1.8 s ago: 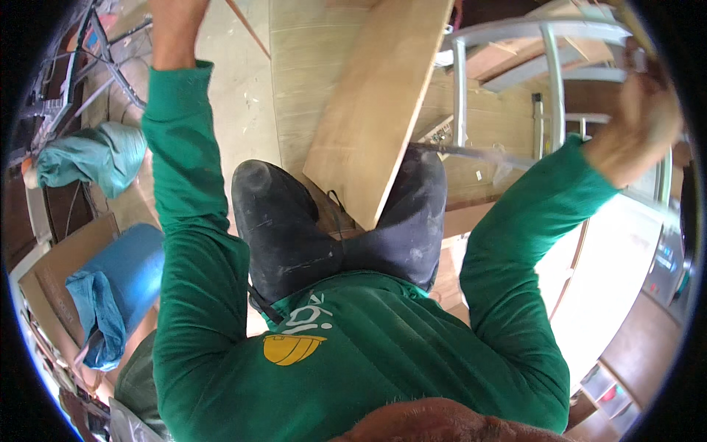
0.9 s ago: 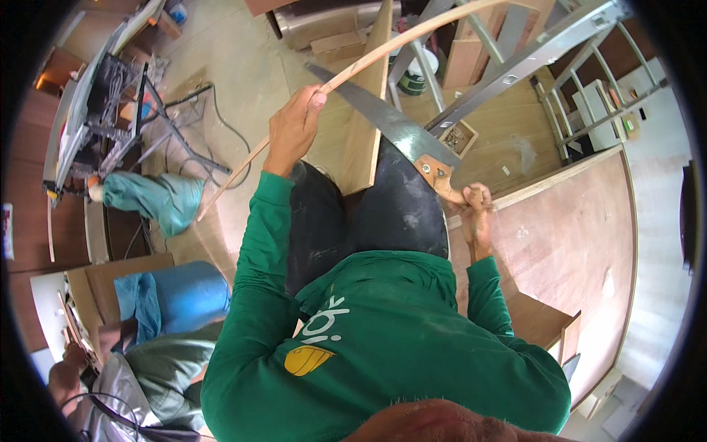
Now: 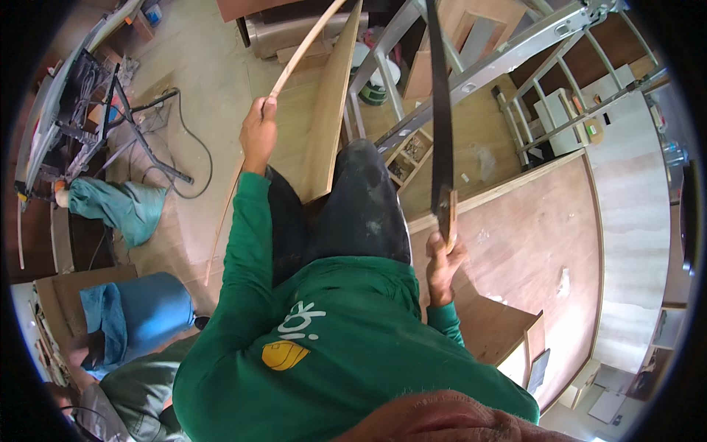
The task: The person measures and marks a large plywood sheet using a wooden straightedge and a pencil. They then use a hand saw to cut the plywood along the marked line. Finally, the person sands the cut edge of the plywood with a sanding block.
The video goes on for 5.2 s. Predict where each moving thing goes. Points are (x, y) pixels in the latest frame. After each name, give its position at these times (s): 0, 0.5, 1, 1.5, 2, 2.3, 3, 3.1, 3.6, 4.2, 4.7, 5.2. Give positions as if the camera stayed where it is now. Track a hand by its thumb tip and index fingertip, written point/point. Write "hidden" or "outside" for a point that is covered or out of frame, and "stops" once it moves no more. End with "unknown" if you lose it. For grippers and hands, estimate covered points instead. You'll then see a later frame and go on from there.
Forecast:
hand saw with wooden handle: (442, 133) (359, 123) (345, 137) (352, 119) (361, 109) (381, 95) (367, 121) (363, 133) (379, 147) (379, 160) (381, 162) (377, 156)
long thin wooden strip: (273, 95) (288, 106) (290, 100) (298, 89) (305, 87) (314, 92) (311, 93) (306, 96) (299, 97) (294, 93) (297, 94) (263, 164)
left hand: (271, 99)/(272, 103) (287, 107)/(288, 114) (291, 100)/(296, 105) (298, 92)/(301, 97) (304, 91)/(307, 94) (313, 95)/(312, 99) (312, 96)/(310, 103) (307, 97)/(306, 103) (301, 96)/(299, 103) (292, 96)/(297, 97) (295, 97)/(301, 99) (298, 98)/(303, 100)
right hand: (432, 231)/(433, 239) (389, 201)/(407, 174) (392, 195)/(395, 177) (387, 199)/(393, 179) (403, 178)/(413, 162) (416, 175)/(422, 164) (413, 184)/(420, 163) (414, 195)/(419, 174) (440, 219)/(440, 196) (449, 238)/(446, 210) (442, 232)/(441, 205) (440, 227)/(436, 199)

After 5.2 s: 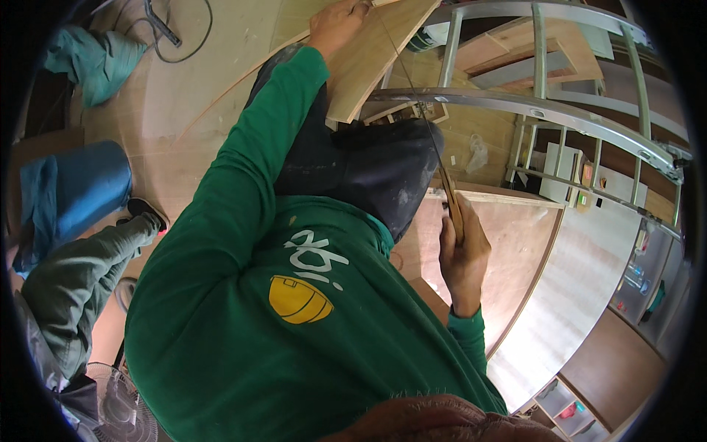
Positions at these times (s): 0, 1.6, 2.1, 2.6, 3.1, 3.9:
hand saw with wooden handle: (423, 116) (429, 117) (397, 54) (407, 67) (399, 54) (437, 78)
long thin wooden strip: (276, 53) (238, 91) (242, 79) (244, 76) (257, 57) (328, 39)
left hand: (361, 4)/(360, 9) outside (353, 1)/outside outside (358, 4)/outside (410, 33)/(410, 26)
right hand: (446, 221)/(461, 196) (454, 208)/(466, 183) (413, 100)/(424, 83) (431, 135)/(441, 115) (417, 106)/(428, 90) (443, 141)/(456, 121)

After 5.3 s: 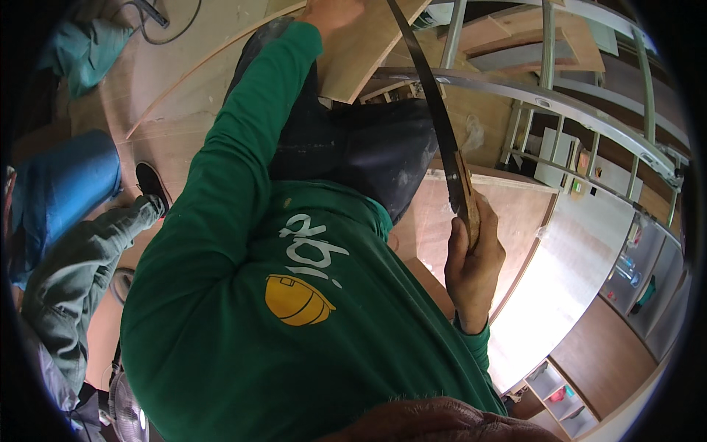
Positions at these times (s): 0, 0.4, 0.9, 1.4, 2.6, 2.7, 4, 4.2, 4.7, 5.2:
hand saw with wooden handle: (439, 116) (416, 52) (414, 47) (429, 91) (428, 90) (421, 67) (419, 62) (436, 104) (428, 70) (431, 91)
long thin wooden strip: (249, 31) (252, 31) (252, 30) (249, 33) (255, 27) (256, 25) (265, 23) (268, 21) (290, 16) (280, 17)
left hand: outside outside outside outside outside outside outside outside (390, 13)/(389, 5) outside
right hand: (454, 213)/(470, 183) (430, 119)/(444, 95) (427, 103)/(440, 82) (444, 167)/(458, 139) (444, 166)/(458, 140) (436, 137)/(450, 113) (430, 127)/(445, 105) (447, 181)/(464, 156) (433, 129)/(450, 106) (443, 171)/(461, 140)

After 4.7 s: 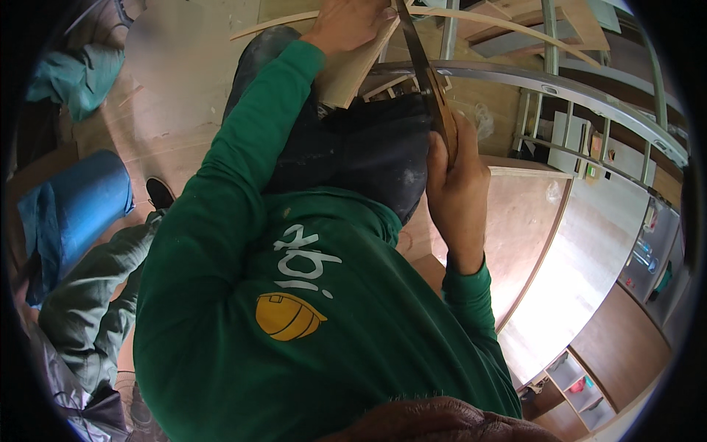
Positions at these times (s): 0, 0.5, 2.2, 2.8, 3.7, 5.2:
hand saw with wooden handle: (421, 66) (418, 91) (547, 231) (498, 217) hidden hidden
long thin wooden strip: (276, 22) (266, 24) (280, 24) (246, 28) outside outside
left hand: (379, 7)/outside outside (393, 34)/(379, 19) (385, 11)/outside outside outside
right hand: (432, 130)/(448, 103) (445, 173)/(462, 139) (539, 241)/(539, 239) (448, 207)/(473, 208) (294, 6)/(307, 9) outside

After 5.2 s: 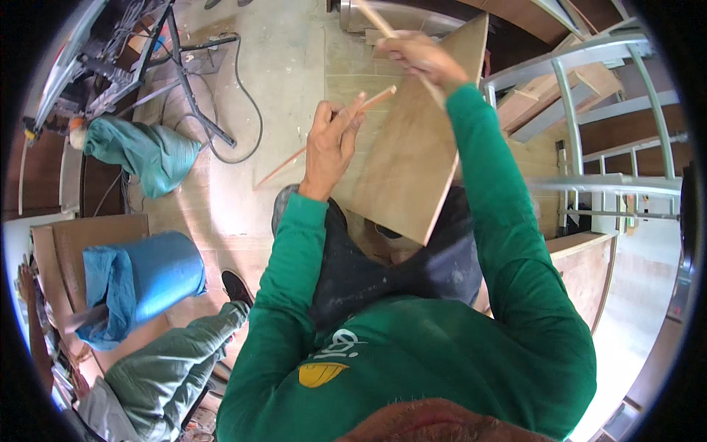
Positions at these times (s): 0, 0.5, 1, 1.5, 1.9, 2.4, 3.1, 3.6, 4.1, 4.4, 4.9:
long thin wooden strip: (309, 147) (356, 175) (398, 202) (417, 217) (430, 240) (458, 242) (436, 234) (442, 193) (456, 186) (449, 178) (473, 197)
short thin wooden strip: (400, 46) (591, 288) (631, 312) (647, 340) (654, 359) (653, 337) (659, 338) hidden (583, 345) (598, 348) (601, 343)
left hand: (363, 121)/(367, 93) (450, 153)/(475, 133) (495, 170)/(522, 146) (514, 170)/(529, 137) (530, 189)/(555, 166) (548, 198)/(571, 180) (535, 192)/(566, 184) (528, 171)/(546, 148) (454, 188)/(463, 152) (442, 185)/(437, 173) (467, 222)/(478, 202)
right hand: (382, 42)/(384, 52) (532, 128)/(512, 131) (559, 154)/(547, 150) (587, 158)/(572, 142) (597, 184)/(590, 170) (601, 192)/(594, 184) (592, 186)/(584, 180) (636, 205)/(610, 170) (519, 180)/(466, 180) (536, 198)/(479, 184) (544, 184)/(475, 186)

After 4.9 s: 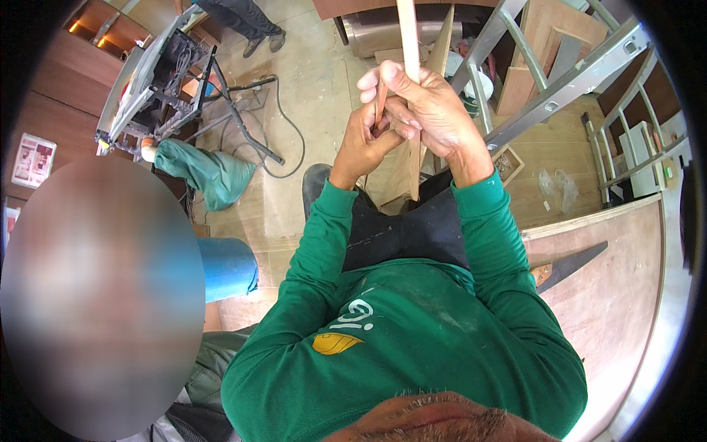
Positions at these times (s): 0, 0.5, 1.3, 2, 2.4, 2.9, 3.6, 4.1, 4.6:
long thin wooden strip: (381, 99) (374, 128) (357, 166) (385, 145) (401, 155) (345, 148) (375, 126) (361, 129) (368, 128)
short thin wooden strip: (413, 75) (319, 86) (311, 157) (311, 151) (614, 170) (582, 284) (567, 293) stops
left hand: (408, 133)/(410, 115) (395, 142)/(395, 117) (127, 271)/(131, 264) (393, 156)/(382, 115) (410, 170)/(410, 144) (318, 113)/(355, 126) (350, 55)/(358, 41) (341, 82)/(360, 75) (358, 88)/(367, 80)
right hand: (392, 58)/(365, 86) (378, 88)/(357, 95) (393, 105)/(379, 115) (416, 115)/(402, 119) (602, 175)/(575, 143) (568, 287)/(568, 292) (479, 166)/(481, 150) (353, 143)/(355, 140) (362, 137)/(364, 135)

